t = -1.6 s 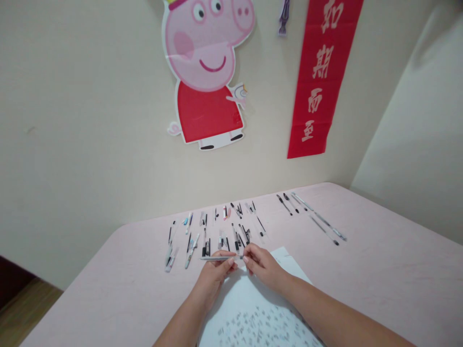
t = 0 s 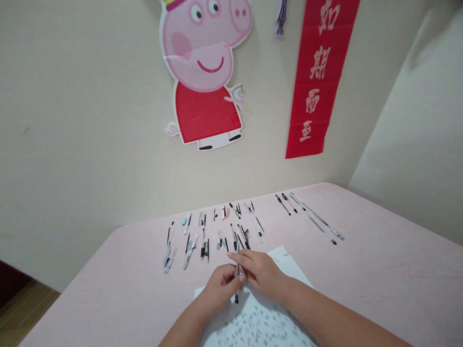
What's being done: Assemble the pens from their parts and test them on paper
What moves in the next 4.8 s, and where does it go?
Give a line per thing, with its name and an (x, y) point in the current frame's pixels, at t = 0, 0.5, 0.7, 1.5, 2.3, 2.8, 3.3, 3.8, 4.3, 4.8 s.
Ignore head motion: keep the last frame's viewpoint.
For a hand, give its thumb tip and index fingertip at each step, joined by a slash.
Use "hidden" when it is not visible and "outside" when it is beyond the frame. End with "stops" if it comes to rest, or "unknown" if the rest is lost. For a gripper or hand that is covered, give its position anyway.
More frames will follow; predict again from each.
clear pen with black end: (237, 273) (264, 253) (270, 258) (268, 260) (267, 261) (267, 260) (267, 261) (269, 258) (279, 259) (276, 234)
left hand: (248, 274)/(241, 290) (247, 274)/(242, 294) (247, 279)/(244, 293) (248, 289)/(260, 291) (247, 288)/(258, 293) (247, 287)/(259, 289) stops
right hand: (245, 273)/(227, 256) (251, 251)/(246, 258) (254, 262)/(254, 271) (260, 272)/(258, 274) (260, 273)/(258, 276) (261, 274)/(259, 276) (261, 273)/(259, 276) (261, 271)/(261, 273) (260, 254)/(255, 254) (272, 227)/(270, 220)

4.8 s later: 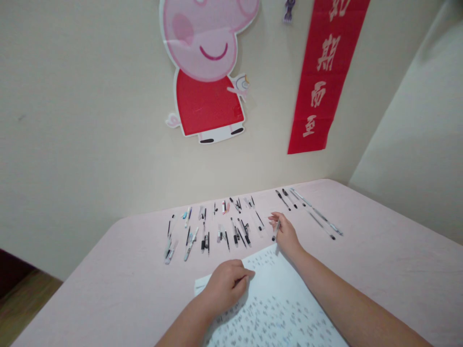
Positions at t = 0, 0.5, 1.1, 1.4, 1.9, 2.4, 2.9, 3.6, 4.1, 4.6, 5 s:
clear pen with black end: (276, 228) (266, 225) (266, 221) (247, 237) (235, 260) (252, 233) (245, 237) (244, 237) stops
left hand: (246, 279)/(256, 280) (246, 278)/(255, 281) (246, 266)/(252, 268) (239, 253)/(241, 250) (232, 247)/(230, 249) (234, 248)/(227, 250) (236, 251)/(230, 252) (237, 253)/(236, 254) (237, 255)/(236, 258) (237, 253)/(235, 258) (235, 249)/(233, 255)
right hand: (272, 221)/(270, 215) (269, 221)/(264, 211) (266, 219)/(263, 210) (247, 236)/(239, 225) (240, 256)/(226, 247) (239, 233)/(234, 240) (234, 238)/(238, 245) (233, 239)/(241, 243) (233, 242)/(241, 245) (233, 242)/(240, 245) (253, 215)/(253, 223)

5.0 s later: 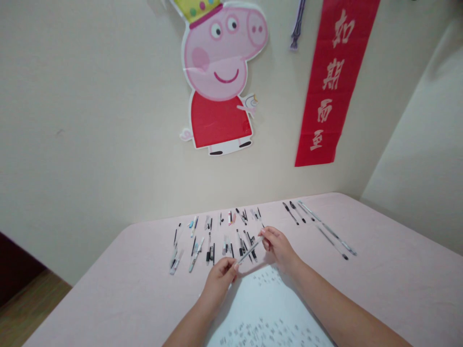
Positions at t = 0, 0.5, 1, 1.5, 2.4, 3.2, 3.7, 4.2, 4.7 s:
clear pen with black end: (248, 253) (269, 233) (286, 218) stops
clear pen barrel: (265, 243) (265, 243) (265, 243) (265, 243) (265, 243) (264, 241) (261, 251) (226, 267) (224, 263)
left hand: (241, 263)/(239, 270) (239, 261)/(237, 259) (240, 263)/(239, 262) (242, 264)/(241, 265) (245, 272)/(244, 272) (246, 276)/(248, 277) (246, 274)/(247, 275) (238, 261)/(240, 260) (240, 262)/(239, 264)
right hand: (260, 229)/(260, 237) (281, 216)/(279, 217) (289, 224)/(286, 220) (293, 224)/(289, 219) (275, 231)/(273, 234) (265, 246)/(268, 250) (257, 250)/(258, 254) (241, 276)/(245, 277) (250, 258)/(251, 263)

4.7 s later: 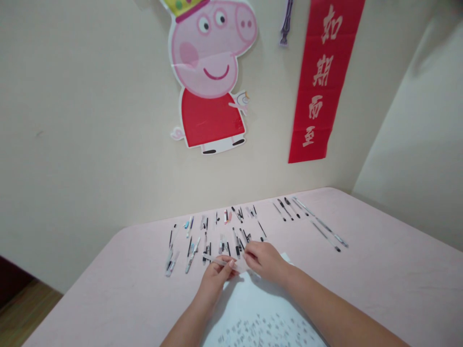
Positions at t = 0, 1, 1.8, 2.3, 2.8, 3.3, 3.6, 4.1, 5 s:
clear pen barrel: (219, 262) (217, 257) (208, 253) (209, 252) (216, 256) stops
black ink refill: (262, 229) (262, 229) (238, 255) (238, 255) (227, 257) (220, 260) hidden hidden hidden
left hand: (236, 260)/(235, 263) (228, 256)/(227, 256) (215, 251)/(217, 252) (220, 252)/(219, 252) (228, 257)/(225, 253) (236, 264)/(234, 260) (234, 263)/(232, 259) (233, 260)/(230, 263) (233, 260)/(230, 258)
right hand: (246, 256)/(247, 260) (271, 240)/(271, 243) (259, 264)/(261, 264) (256, 261)/(259, 261) (251, 263)/(250, 261) (242, 266)/(249, 268) (238, 267)/(248, 269) (240, 267)/(242, 268) (247, 247)/(248, 249)

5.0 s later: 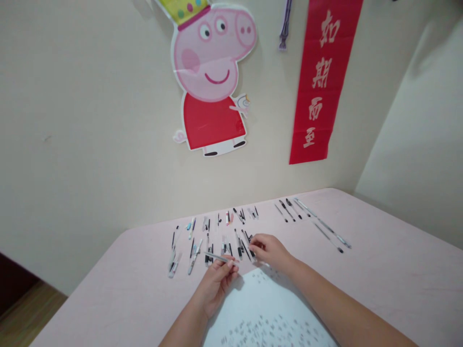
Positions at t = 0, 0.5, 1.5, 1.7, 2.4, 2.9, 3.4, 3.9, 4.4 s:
small black pen end plug: (264, 240) (264, 239) (240, 259) stops
right hand: (249, 248)/(250, 250) (266, 241)/(264, 243) (246, 262)/(241, 261) (246, 262)/(240, 260) (245, 261)/(240, 260) (245, 260)/(239, 261) (242, 260)/(242, 268) (243, 262)/(240, 263) (241, 257)/(247, 271)

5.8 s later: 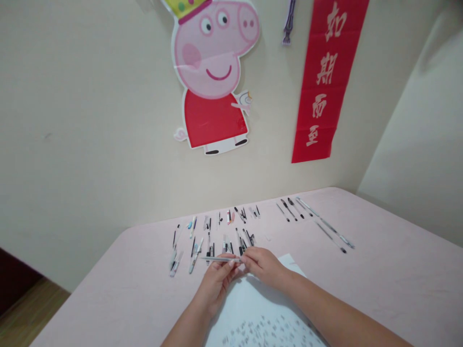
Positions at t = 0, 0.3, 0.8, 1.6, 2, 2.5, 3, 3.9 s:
clear pen barrel: (221, 259) (222, 259) (222, 259) (222, 259) (222, 259) (222, 259) (232, 262) (274, 258)
small black pen end plug: hidden (242, 260) (242, 261) hidden hidden hidden (242, 279) (287, 246)
left hand: (237, 261)/(234, 257) (237, 261)/(234, 258) (237, 261)/(234, 258) (237, 262)/(235, 259) (237, 261)/(235, 258) (237, 260)/(235, 259) (239, 261)/(242, 269) (255, 283)/(259, 295)
right hand: (242, 259)/(245, 268) (244, 264)/(243, 264) (242, 265)/(243, 264) (243, 260)/(247, 271) (244, 262)/(245, 269) (241, 261)/(249, 272) (246, 262)/(234, 253) (260, 261)/(258, 269)

